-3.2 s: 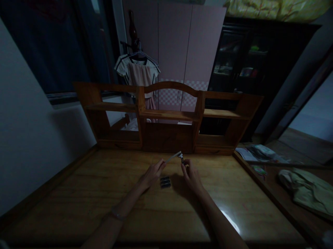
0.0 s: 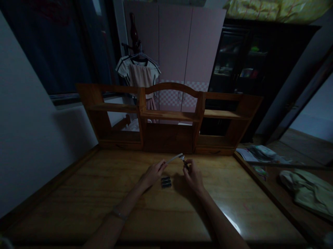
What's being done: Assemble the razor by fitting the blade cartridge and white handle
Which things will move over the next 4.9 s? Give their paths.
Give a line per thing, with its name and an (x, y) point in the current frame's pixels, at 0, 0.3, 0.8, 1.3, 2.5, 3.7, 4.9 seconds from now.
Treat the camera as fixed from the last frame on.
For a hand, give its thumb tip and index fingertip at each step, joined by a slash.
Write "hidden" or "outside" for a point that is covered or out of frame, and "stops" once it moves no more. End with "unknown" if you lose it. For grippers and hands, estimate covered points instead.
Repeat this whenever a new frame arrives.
white razor handle: (186, 165) (186, 166) (186, 166) (186, 165) (187, 165) (187, 166) (185, 172)

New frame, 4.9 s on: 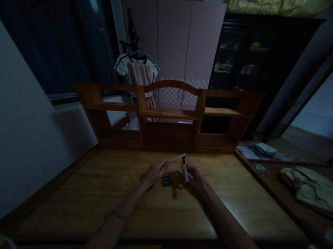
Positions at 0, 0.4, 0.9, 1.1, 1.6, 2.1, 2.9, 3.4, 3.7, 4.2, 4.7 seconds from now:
white toothbrush: (171, 160) (171, 160) (166, 158) (155, 159) (148, 198) (152, 192) stops
white razor handle: (186, 171) (186, 170) (189, 170) (190, 169) (191, 168) (192, 168) (193, 168) (187, 166) (186, 170) (183, 173) (183, 172)
dark blade cartridge: (166, 177) (166, 177) (166, 177) (166, 177) (166, 177) (168, 178) (177, 166) (174, 168) stops
left hand: (168, 165)/(169, 165) (168, 164)/(169, 164) (163, 161)/(164, 161) (154, 162)/(155, 164) (152, 180)/(149, 183) (168, 186)/(169, 182) (178, 170)/(178, 169) (173, 171)/(174, 170) (172, 170)/(175, 163) (172, 169)/(174, 165) (172, 168)/(174, 166)

